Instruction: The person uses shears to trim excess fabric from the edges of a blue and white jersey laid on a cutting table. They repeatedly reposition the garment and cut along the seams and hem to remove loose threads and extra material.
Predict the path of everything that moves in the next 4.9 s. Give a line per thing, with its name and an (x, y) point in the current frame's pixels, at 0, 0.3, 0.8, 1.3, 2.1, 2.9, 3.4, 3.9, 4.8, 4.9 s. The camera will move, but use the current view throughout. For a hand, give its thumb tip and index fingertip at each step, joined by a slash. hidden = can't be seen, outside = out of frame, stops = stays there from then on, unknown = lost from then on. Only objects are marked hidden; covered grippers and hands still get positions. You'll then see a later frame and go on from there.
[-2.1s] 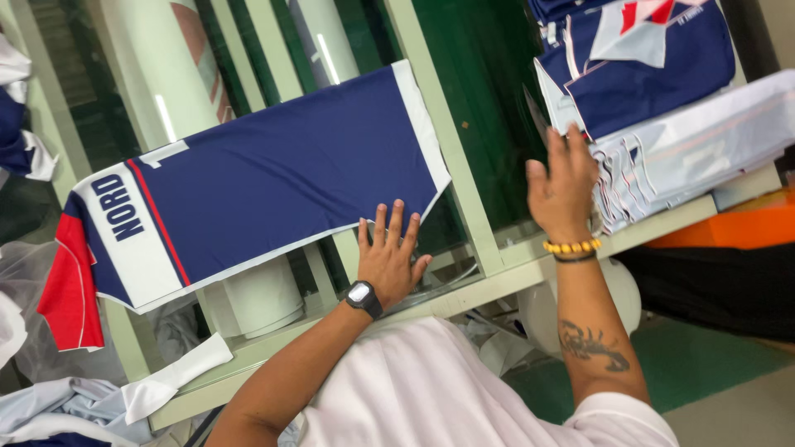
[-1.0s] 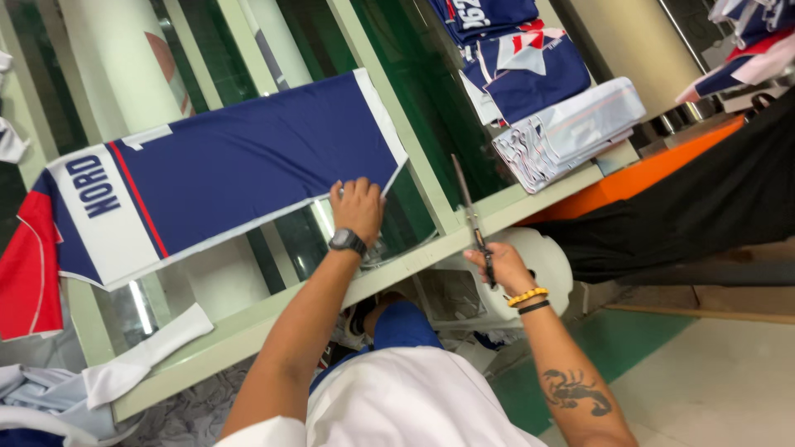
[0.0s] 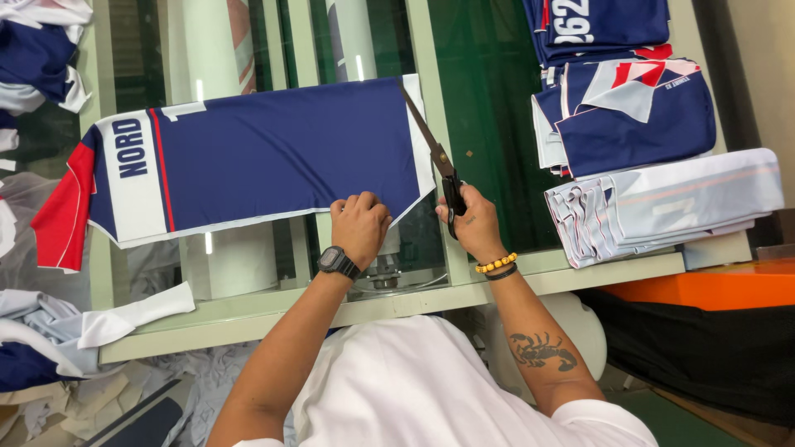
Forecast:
black-handled shears: (441, 161) (444, 160) (421, 115) (428, 119) (430, 126) (422, 127) (423, 127) (433, 124) (504, 125) (504, 125)
navy NORD jersey panel with red sleeve: (255, 159) (251, 162) (236, 150) (242, 148) (248, 157) (250, 153) (250, 152) (235, 153) stops
left hand: (390, 218)/(387, 216) (395, 222)/(389, 210) (384, 225)/(380, 212) (384, 230)/(377, 217) (384, 211)/(383, 213) (387, 219)/(384, 219) (393, 225)/(388, 221) (397, 236)/(389, 211) (386, 234)/(381, 212) (387, 234)/(381, 210)
right hand: (437, 207)/(447, 197) (439, 203)/(453, 194) (419, 167)/(439, 161) (433, 171)/(443, 166) (438, 175)/(449, 170) (436, 176)/(452, 168) (445, 171)/(453, 167) (441, 175)/(459, 169) (469, 170)/(478, 141) (417, 178)/(416, 132)

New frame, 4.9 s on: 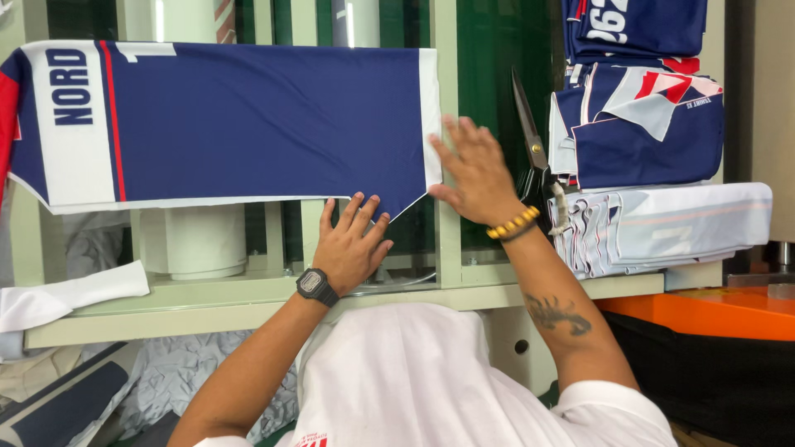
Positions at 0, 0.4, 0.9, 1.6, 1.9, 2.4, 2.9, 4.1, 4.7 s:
black-handled shears: (535, 151) (535, 151) (534, 162) (533, 174) (481, 290) (434, 287) (420, 275) (415, 271) (413, 241)
right hand: (432, 189)/(438, 139) (427, 124)/(426, 86) (468, 74)/(480, 37) (520, 224)/(527, 225) (483, 323)/(484, 336) (442, 315)/(432, 328) (425, 306)/(419, 321) (419, 296)/(422, 313) (424, 270)/(421, 290)

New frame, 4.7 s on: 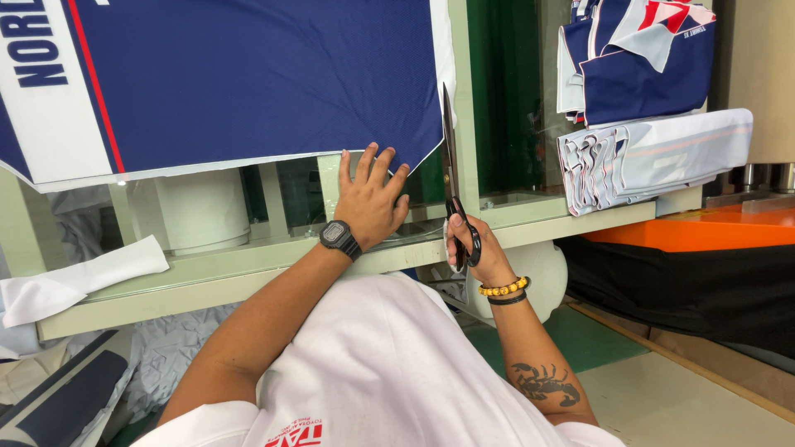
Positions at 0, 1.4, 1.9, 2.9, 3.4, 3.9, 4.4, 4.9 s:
black-handled shears: (451, 184) (444, 169) (442, 164) (437, 143) (436, 131) (437, 117) (434, 102) (428, 87)
right hand: (456, 215)/(448, 236) (452, 199)/(445, 224) (440, 197)/(442, 222) (439, 170)/(442, 198) (444, 152)/(444, 186) (451, 132)/(447, 169) (448, 118)/(446, 158) (442, 104)/(439, 147)

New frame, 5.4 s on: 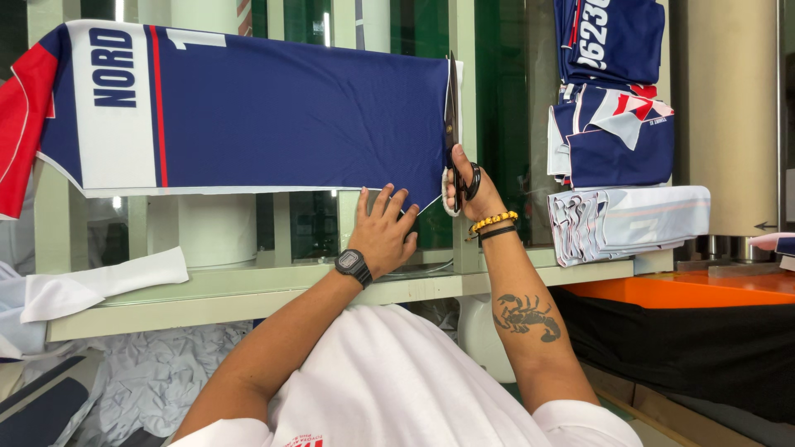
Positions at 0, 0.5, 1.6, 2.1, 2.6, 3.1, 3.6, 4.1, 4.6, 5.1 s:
black-handled shears: (452, 132) (484, 147) (559, 162) (510, 192) stops
navy NORD jersey panel with red sleeve: (248, 114) (248, 114) (248, 114) (208, 118) (226, 163) (227, 148) (305, 185) (359, 181) outside outside
navy and white MIRANDA 18 jersey fabric: (22, 310) (22, 310) (22, 310) (22, 310) (22, 310) (22, 310) (22, 310) (22, 310) (4, 251) (217, 261)
left hand: (413, 235)/(415, 206) (412, 238)/(413, 206) (240, 374)/(232, 371) (390, 192)/(392, 181) (341, 236)/(345, 236) (344, 233)/(342, 238) (172, 156)/(133, 136) (171, 223)/(164, 209) (231, 298)/(213, 280) (157, 235)/(154, 219)
right hand: (459, 146)/(452, 179) (486, 169)/(463, 196) (522, 204)/(541, 188) (468, 226)/(482, 217) (351, 240)/(358, 232) (354, 234)/(354, 232) (454, 189)/(452, 196) (279, 183)/(259, 175) (168, 258)/(164, 240) (451, 320)/(440, 311)

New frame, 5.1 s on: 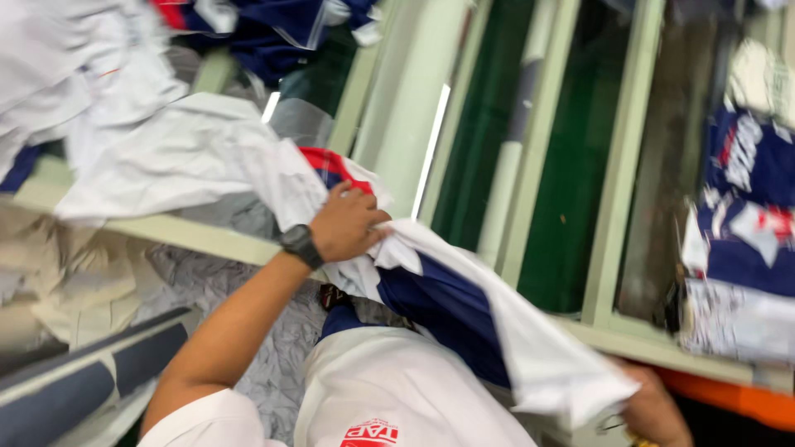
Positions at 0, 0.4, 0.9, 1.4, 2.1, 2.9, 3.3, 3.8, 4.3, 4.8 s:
black-handled shears: (677, 283) (677, 283) (677, 283) (677, 283) (677, 283) (677, 283) (677, 283) (682, 282) (707, 334) (622, 442)
navy and white MIRANDA 18 jersey fabric: (410, 267) (563, 274) (492, 334) (507, 156) (450, 165) (459, 130) (535, 117) (507, 167) (516, 179) (489, 188)
left hand: (386, 234)/(383, 223) (414, 154)/(413, 145) (509, 209)/(511, 173) unknown
right hand: (604, 368)/(591, 358) (721, 379)/(716, 369) (711, 358)/(679, 336) (628, 173)/(677, 159) (605, 260)/(622, 245) (602, 312)/(613, 308) (622, 293)/(639, 289) (629, 294)/(652, 296) (667, 316)/(655, 315) (602, 425)/(577, 411)

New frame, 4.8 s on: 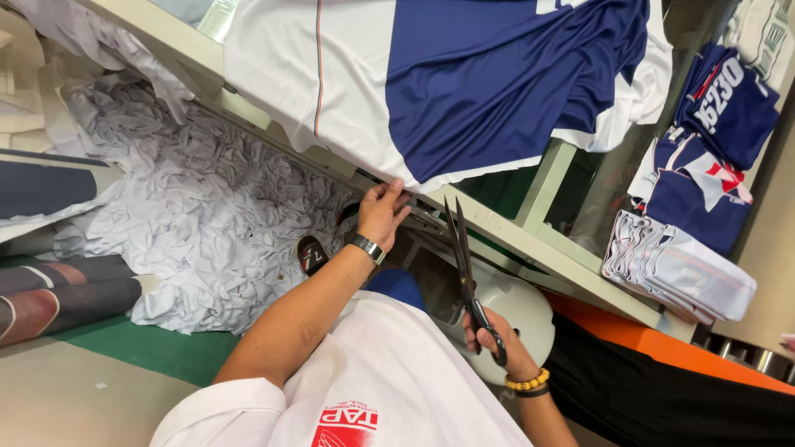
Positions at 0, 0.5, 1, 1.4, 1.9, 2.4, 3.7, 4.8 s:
black-handled shears: (468, 288) (466, 261) hidden hidden hidden (603, 267) (437, 205) (421, 184)
navy and white MIRANDA 18 jersey fabric: (453, 75) (471, 69) (467, 55) (485, 36) (489, 26) (473, 31) (452, 36) (444, 34)
left hand: (398, 182)/(395, 184) (400, 185)/(389, 185) (454, 192)/(454, 185) (423, 197)/(424, 197) (480, 161)/(470, 139) (479, 218)/(473, 206) (395, 162)/(399, 170) (396, 164)/(398, 171)
right hand: (482, 334)/(468, 327) (485, 297)/(476, 297) (586, 321)/(557, 306) (554, 282)/(535, 265) (556, 269)/(536, 263) (576, 281)/(558, 278) (457, 236)/(459, 248) (441, 212)/(451, 228)

